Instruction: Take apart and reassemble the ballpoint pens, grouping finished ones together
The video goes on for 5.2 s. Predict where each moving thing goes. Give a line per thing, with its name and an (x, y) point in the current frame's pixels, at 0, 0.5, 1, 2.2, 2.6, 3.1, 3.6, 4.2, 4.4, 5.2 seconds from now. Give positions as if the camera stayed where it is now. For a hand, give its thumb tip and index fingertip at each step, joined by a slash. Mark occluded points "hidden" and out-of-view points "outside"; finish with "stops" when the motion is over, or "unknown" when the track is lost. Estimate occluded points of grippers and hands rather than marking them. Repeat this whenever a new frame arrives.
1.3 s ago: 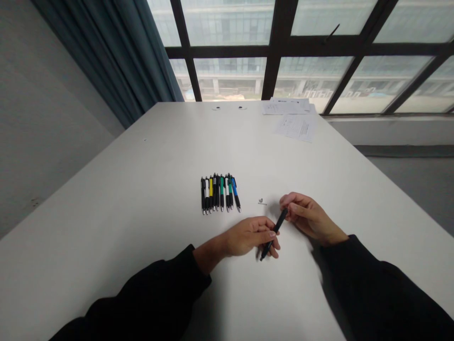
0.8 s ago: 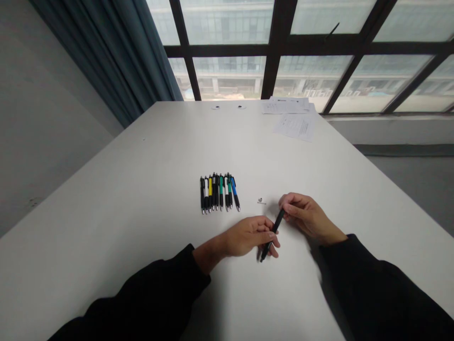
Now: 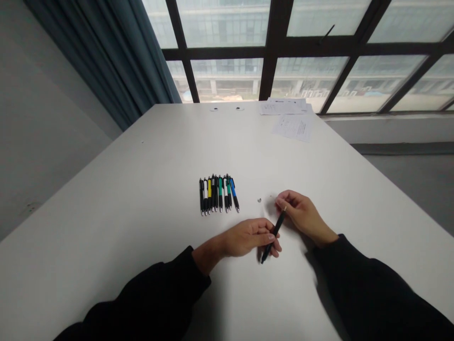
small pen spring: (274, 197) (285, 205) (284, 206) hidden hidden hidden hidden hidden hidden hidden
silver pen tip cone: (259, 200) (259, 200) (259, 200) (263, 198) (284, 205) (283, 206) (282, 212) (282, 209) (281, 210) hidden
right hand: (274, 200)/(277, 205) (289, 194)/(286, 200) (286, 200)/(284, 203) (264, 200)/(262, 200) (286, 204)/(282, 202) (284, 209)/(280, 205) (274, 208)/(289, 216) (280, 203)/(274, 205) (275, 201)/(286, 214) (275, 204)/(283, 211)

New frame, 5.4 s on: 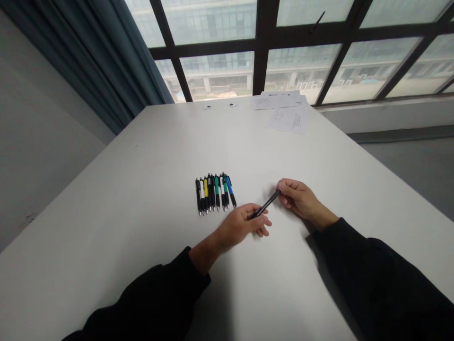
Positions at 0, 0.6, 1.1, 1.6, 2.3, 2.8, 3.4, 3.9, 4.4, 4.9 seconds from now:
black ballpoint pen: (265, 206) (265, 230) (264, 235) (247, 201) (280, 186) stops
blue ballpoint pen: (231, 191) (231, 191) (231, 191) (231, 191) (231, 191) (231, 193) (257, 193) stops
left hand: (271, 218)/(267, 215) (269, 220)/(267, 223) (271, 226)/(269, 227) (250, 193)/(244, 201) (241, 204)/(241, 201) (239, 202)/(232, 202) (240, 190)/(241, 188) (235, 184)/(231, 186) (236, 185)/(234, 195) (234, 186)/(235, 202)
right hand: (279, 185)/(283, 194) (273, 190)/(256, 239) (264, 202)/(256, 240) (254, 221)/(264, 226) (282, 196)/(288, 200) (283, 191)/(288, 198) (280, 190)/(278, 193) (280, 189)/(280, 187) (282, 186)/(280, 187) (283, 186)/(282, 194)

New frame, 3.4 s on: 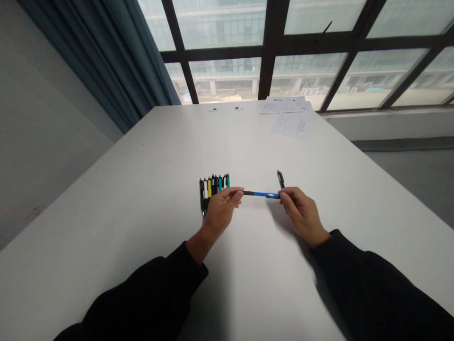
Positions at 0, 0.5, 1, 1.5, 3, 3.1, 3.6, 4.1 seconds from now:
blue ballpoint pen: (261, 194) (259, 190) (260, 190) (260, 193) (273, 218) (271, 221) (242, 210) (232, 228)
left hand: (242, 191)/(243, 190) (237, 186)/(234, 188) (238, 187)/(236, 196) (236, 188)/(237, 204) (267, 229)/(273, 231) (268, 235)/(272, 236) (263, 218)/(254, 213) (258, 214)/(245, 229)
right hand: (282, 194)/(279, 197) (282, 192)/(281, 191) (284, 190)/(282, 190) (285, 189)/(283, 197) (289, 188)/(290, 206) (286, 190)/(283, 206) (266, 212)/(269, 231) (260, 220)/(264, 220)

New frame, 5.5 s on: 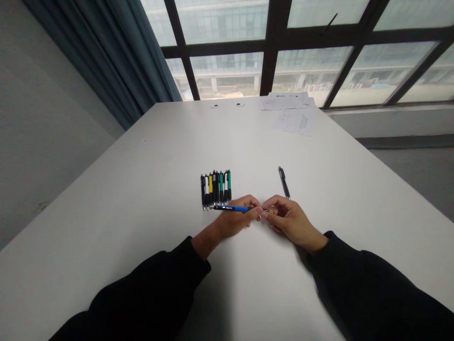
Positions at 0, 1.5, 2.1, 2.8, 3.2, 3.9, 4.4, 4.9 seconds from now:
blue ballpoint pen: (238, 208) (228, 199) (229, 199) (229, 199) (229, 200) (224, 196) stops
small pen spring: hidden hidden hidden hidden (262, 207) (260, 219) stops
left hand: (263, 209)/(260, 213) (256, 205)/(247, 203) (256, 205)/(249, 203) (256, 204)/(249, 203) (257, 205)/(251, 202) (252, 200)/(245, 199) stops
right hand: (261, 214)/(264, 211) (267, 210)/(271, 214) (267, 218)/(269, 218) (260, 219)/(260, 209) (266, 210)/(266, 211) (268, 221)/(266, 222) (268, 218)/(267, 219) (267, 219)/(267, 218)

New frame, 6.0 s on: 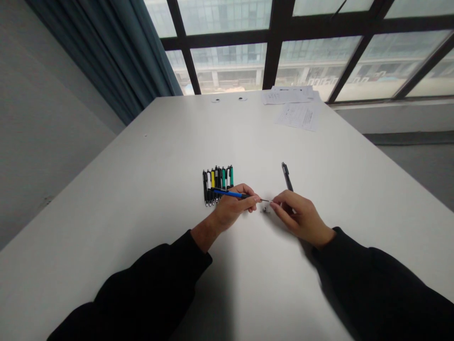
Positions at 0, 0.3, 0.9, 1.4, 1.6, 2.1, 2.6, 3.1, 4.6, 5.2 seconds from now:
blue ballpoint pen: (232, 194) (232, 194) (226, 188) (228, 189) (228, 189) (250, 204) (262, 198) (266, 216) stops
thin ink refill: (265, 200) (264, 201) (262, 216) (267, 214) (267, 213) (268, 213) stops
left hand: (260, 198)/(254, 198) (261, 199)/(255, 199) (242, 185)/(240, 188) (246, 188)/(242, 190) (247, 188)/(242, 190) (275, 217)/(270, 210) (260, 200)/(254, 195) (261, 217)/(260, 217) (258, 215)/(260, 213) (257, 214)/(261, 213)
right hand: (274, 206)/(274, 209) (272, 207)/(271, 207) (281, 220)/(286, 222) (282, 218)/(281, 218) (282, 217)/(281, 218) (273, 218)/(274, 209) (284, 207)/(283, 203) (285, 220)/(288, 220) stops

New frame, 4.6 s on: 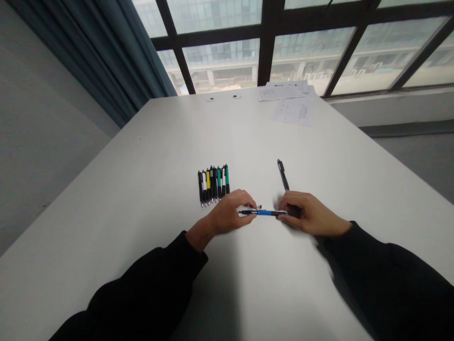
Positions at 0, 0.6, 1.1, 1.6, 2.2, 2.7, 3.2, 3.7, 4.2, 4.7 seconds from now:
blue ballpoint pen: (262, 212) (263, 212) (263, 212) (263, 212) (263, 212) (262, 212) (266, 224) (273, 251) stops
thin ink refill: (265, 211) (265, 211) (265, 211) (265, 211) (265, 211) (265, 211) (265, 211) (263, 210) (266, 200) (294, 204)
left hand: (254, 214)/(256, 211) (253, 213)/(257, 211) (255, 214)/(256, 212) (255, 214)/(255, 212) (255, 213)/(255, 212) (256, 214)/(255, 213) (267, 216)/(273, 224) (274, 264)/(276, 251) (272, 267)/(274, 255) (272, 262)/(275, 252)
right hand: (282, 217)/(281, 215) (282, 217)/(283, 216) (281, 218)/(283, 216) (282, 218)/(282, 216) (281, 218)/(283, 215) (282, 218)/(281, 215) (285, 214)/(287, 212) (276, 215)/(274, 213) (277, 202)/(281, 205) (301, 187)/(300, 191)

